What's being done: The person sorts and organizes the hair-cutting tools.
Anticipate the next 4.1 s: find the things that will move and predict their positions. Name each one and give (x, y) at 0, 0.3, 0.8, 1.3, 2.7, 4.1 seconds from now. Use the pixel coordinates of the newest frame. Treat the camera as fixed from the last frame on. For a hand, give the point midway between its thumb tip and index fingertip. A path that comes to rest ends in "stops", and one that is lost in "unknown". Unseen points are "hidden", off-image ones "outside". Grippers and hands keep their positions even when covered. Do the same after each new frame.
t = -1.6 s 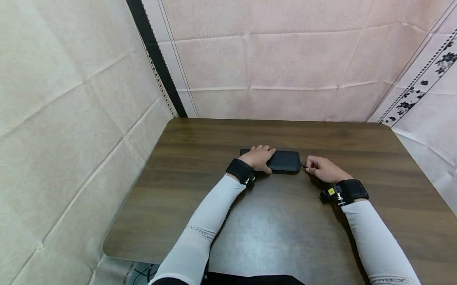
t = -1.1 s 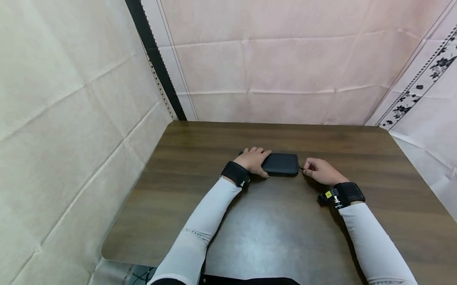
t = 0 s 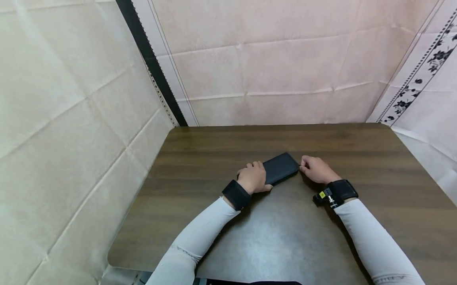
right hand: (300, 169) (300, 170) (301, 171) (301, 173) (300, 176) (289, 163)

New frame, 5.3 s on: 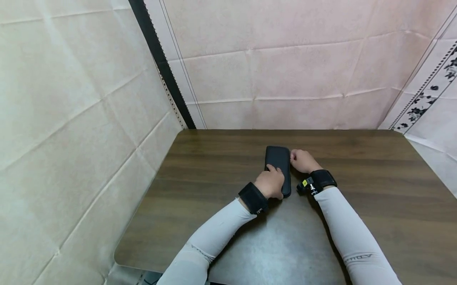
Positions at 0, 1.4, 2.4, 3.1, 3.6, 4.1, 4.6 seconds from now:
right hand: (290, 161) (291, 165) (292, 168) (293, 170) (293, 172) stops

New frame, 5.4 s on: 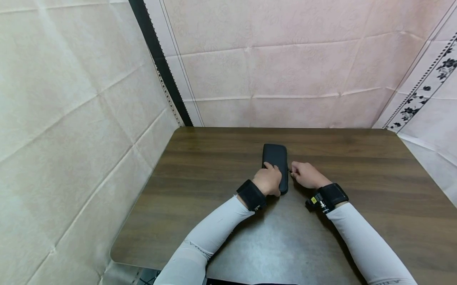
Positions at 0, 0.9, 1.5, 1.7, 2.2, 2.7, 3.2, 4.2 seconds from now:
left hand: (277, 179) (277, 179) (277, 179) (277, 179) (277, 179) (277, 180) (277, 182) (294, 175)
right hand: (292, 175) (292, 180) (293, 182) (293, 183) (293, 185) (293, 188) (295, 187) (299, 172)

